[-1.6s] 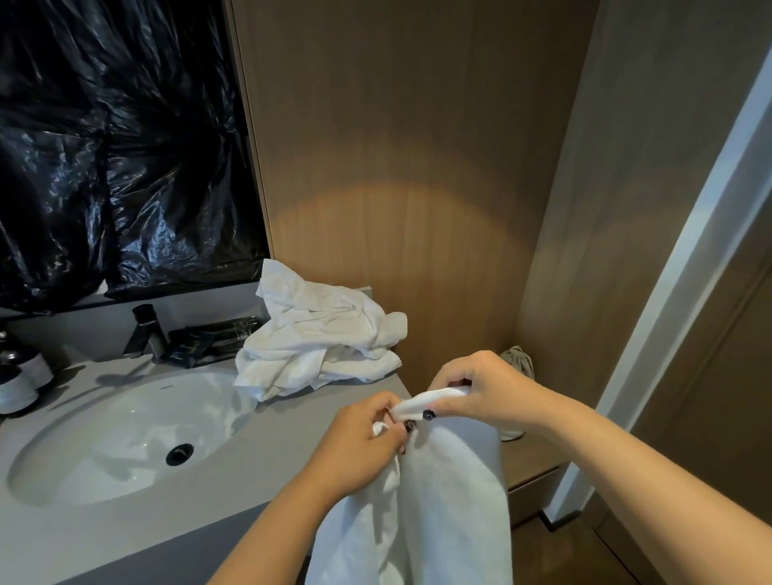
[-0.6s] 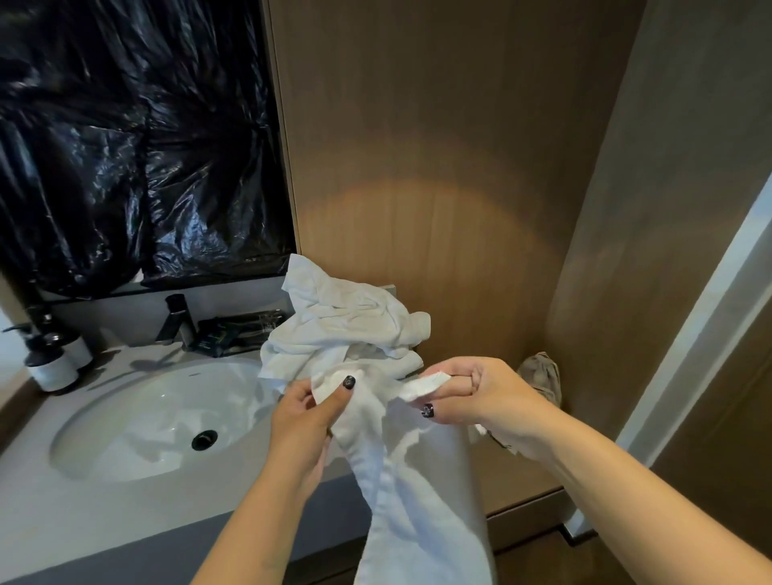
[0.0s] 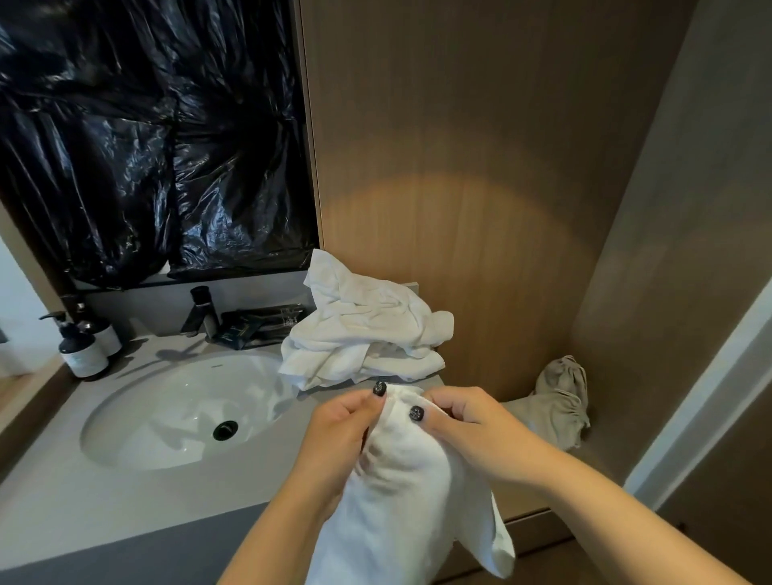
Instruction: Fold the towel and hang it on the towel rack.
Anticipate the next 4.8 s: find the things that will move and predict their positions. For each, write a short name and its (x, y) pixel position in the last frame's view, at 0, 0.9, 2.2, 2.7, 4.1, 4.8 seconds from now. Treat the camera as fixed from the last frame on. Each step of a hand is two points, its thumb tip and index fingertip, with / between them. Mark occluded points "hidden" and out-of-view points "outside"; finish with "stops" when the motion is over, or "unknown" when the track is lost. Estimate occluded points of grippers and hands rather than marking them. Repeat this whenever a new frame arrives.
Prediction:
white hand towel: (401, 495) (410, 490) (339, 390) (367, 391) (404, 423) (388, 427)
left hand: (391, 396)/(401, 406) (388, 396)/(410, 391) (223, 271)/(238, 285) (247, 279)/(258, 286) (279, 298)/(283, 307) (266, 296)/(271, 301)
right hand: (409, 406)/(438, 437) (391, 398)/(407, 396) (455, 326)/(463, 268) (477, 321)/(488, 319) (516, 358)/(539, 356) (510, 370)/(501, 347)

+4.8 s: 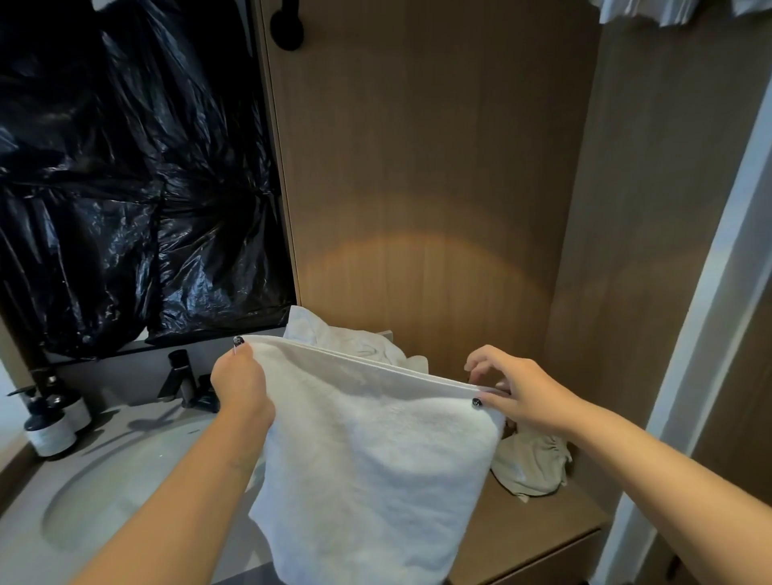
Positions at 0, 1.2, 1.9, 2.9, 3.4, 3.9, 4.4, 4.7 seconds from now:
white hand towel: (368, 464) (358, 473) (352, 472) (307, 472) (305, 490) (302, 524) (320, 504) (331, 512)
left hand: (249, 350)/(254, 353) (256, 354)/(261, 361) (238, 390)/(240, 397) (201, 405)/(203, 416) (202, 428)/(206, 440) (186, 447)/(189, 462) (221, 456)/(222, 468) (241, 471)/(245, 480)
right hand: (473, 398)/(463, 378) (488, 436)/(493, 445) (470, 394)/(468, 400) (400, 365)/(396, 374) (417, 392)/(411, 397) (426, 398)/(432, 421) (408, 415)/(408, 415) (393, 446)/(387, 427)

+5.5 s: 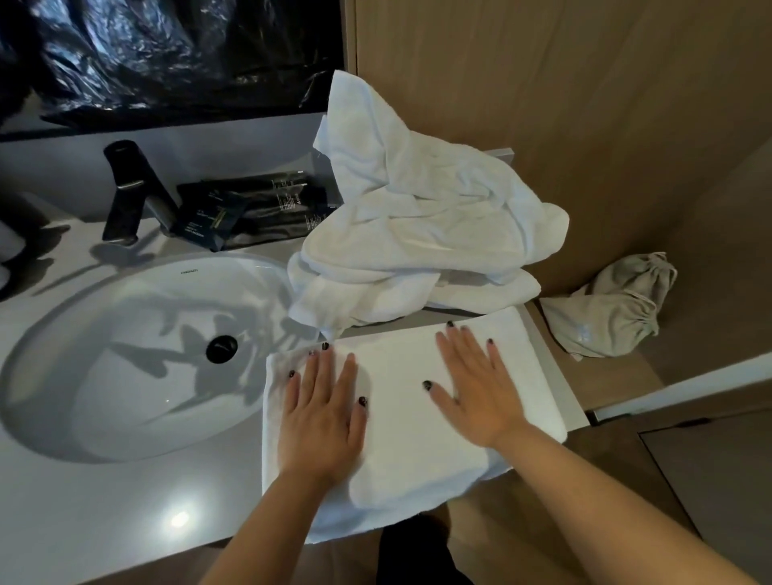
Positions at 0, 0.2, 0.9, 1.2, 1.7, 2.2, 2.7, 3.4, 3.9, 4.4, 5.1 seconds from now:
white hand towel: (404, 422) (412, 422) (411, 415) (411, 415) (411, 415) (411, 415) (409, 431) (401, 479) (401, 479) (398, 490) (433, 529)
left hand: (359, 399)/(347, 354) (359, 399)/(347, 355) (395, 421)/(384, 372) (378, 447)/(367, 400) (304, 518)/(259, 480) (299, 539)/(242, 521) (325, 553)/(310, 529) outside/(330, 571) outside outside outside
right hand: (431, 379)/(443, 330) (474, 367)/(495, 321) (413, 419)/(418, 374) (422, 416)/(434, 362) (374, 525)/(356, 482) (367, 584)/(352, 519) (380, 582)/(356, 536) (386, 583)/(380, 530) outside (509, 580)/(491, 568) outside

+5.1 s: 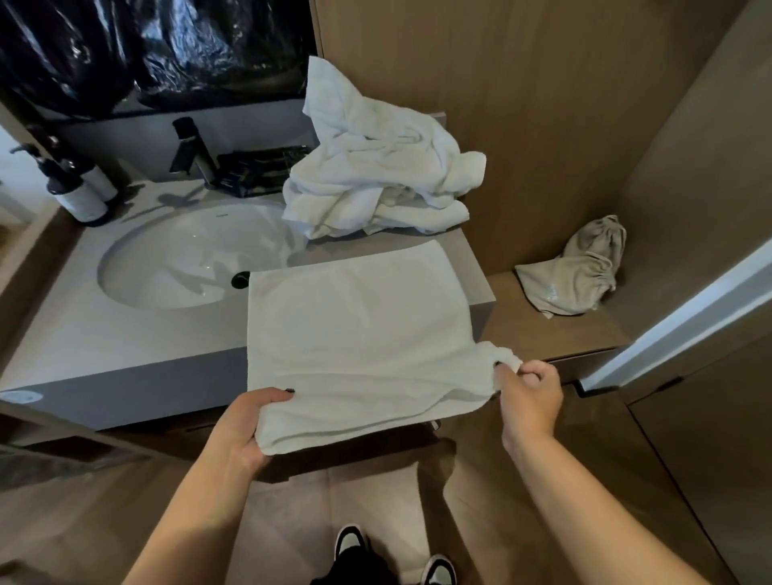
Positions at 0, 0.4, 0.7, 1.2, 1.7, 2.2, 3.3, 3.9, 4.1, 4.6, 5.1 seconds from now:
white hand towel: (365, 344) (346, 327) (342, 316) (356, 321) (371, 322) (404, 327) (385, 352) (398, 348) (397, 344) (367, 346) (382, 335)
left hand: (298, 402)/(302, 388) (325, 381)/(339, 351) (323, 334)/(353, 328) (342, 333)/(357, 315) (389, 227)/(394, 205) (412, 236)/(425, 226) (348, 244)/(388, 245) (388, 239)/(382, 191) (399, 233)/(399, 220) (368, 234)/(390, 233) (377, 225)/(396, 215)
right hand: (498, 368)/(516, 367) (381, 339)/(366, 321) (335, 365)/(316, 356) (387, 338)/(369, 317) (404, 264)/(408, 219) (437, 253)/(455, 238) (421, 281)/(409, 281) (408, 230)/(432, 197) (399, 234)/(420, 216) (382, 251)/(404, 240) (404, 236)/(394, 189)

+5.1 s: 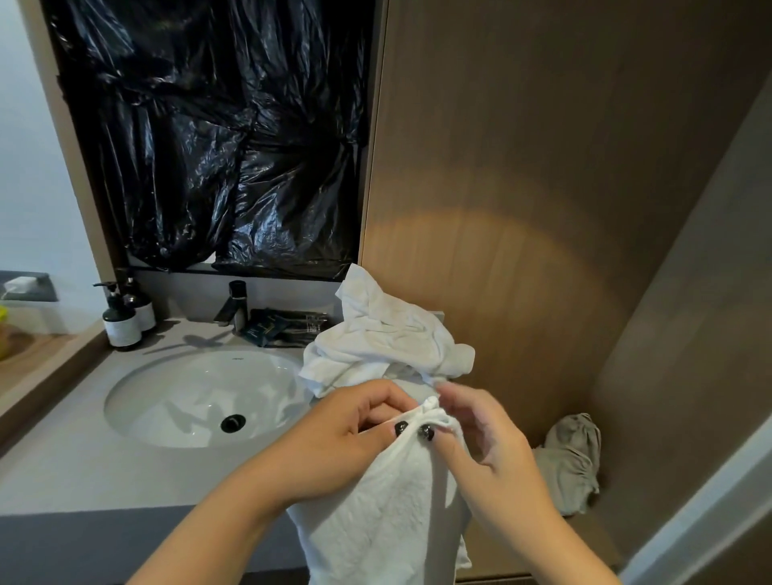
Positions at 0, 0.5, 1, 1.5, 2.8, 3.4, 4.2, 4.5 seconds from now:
white hand towel: (386, 513) (445, 497) (408, 480) (443, 515) (359, 476) (348, 478) (356, 465) (356, 465)
left hand: (408, 419)/(423, 415) (394, 461)/(348, 456) (409, 375)/(388, 360) (436, 431)/(422, 433) (263, 387)/(267, 410) (254, 436)/(254, 450) (338, 442)/(334, 414) (323, 445)/(310, 414)
right hand: (424, 429)/(423, 396) (493, 411)/(492, 407) (496, 407)/(500, 401) (461, 414)/(482, 420) (472, 481)/(481, 487) (431, 429)/(438, 427) (369, 447)/(361, 420) (374, 444)/(391, 415)

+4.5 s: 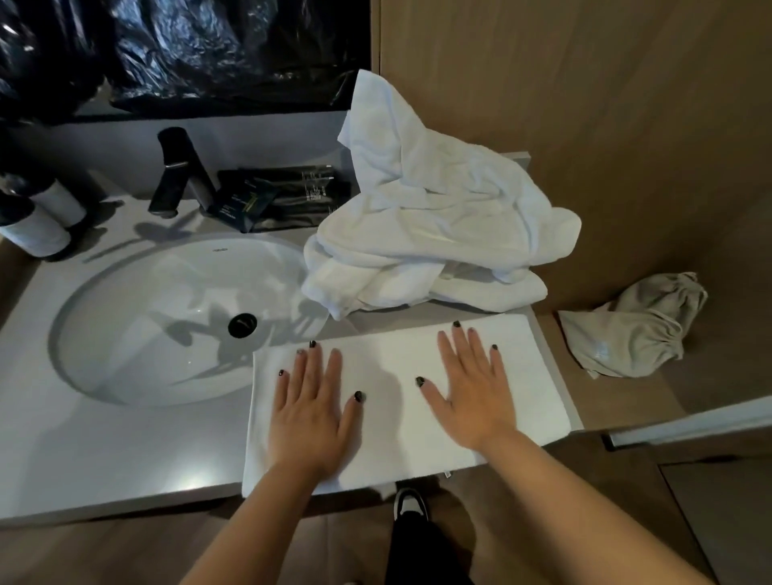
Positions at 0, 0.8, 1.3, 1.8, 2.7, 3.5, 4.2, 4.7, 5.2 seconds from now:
white hand towel: (402, 404) (402, 404) (402, 404) (397, 395) (398, 377) (411, 375) (405, 379) stops
left hand: (356, 393)/(330, 347) (354, 444)/(336, 382) (337, 486)/(354, 411) (283, 453)/(299, 426) (271, 357)/(259, 373) (288, 361)/(277, 374) (321, 387)/(330, 356) (361, 388)/(336, 337) (350, 390)/(315, 350)
right hand: (426, 380)/(446, 331) (450, 424)/(459, 368) (474, 454)/(450, 393) (521, 431)/(502, 402) (517, 348)/(526, 350) (537, 347)/(547, 348) (448, 396)/(420, 345) (463, 366)/(464, 325) (477, 357)/(504, 315)

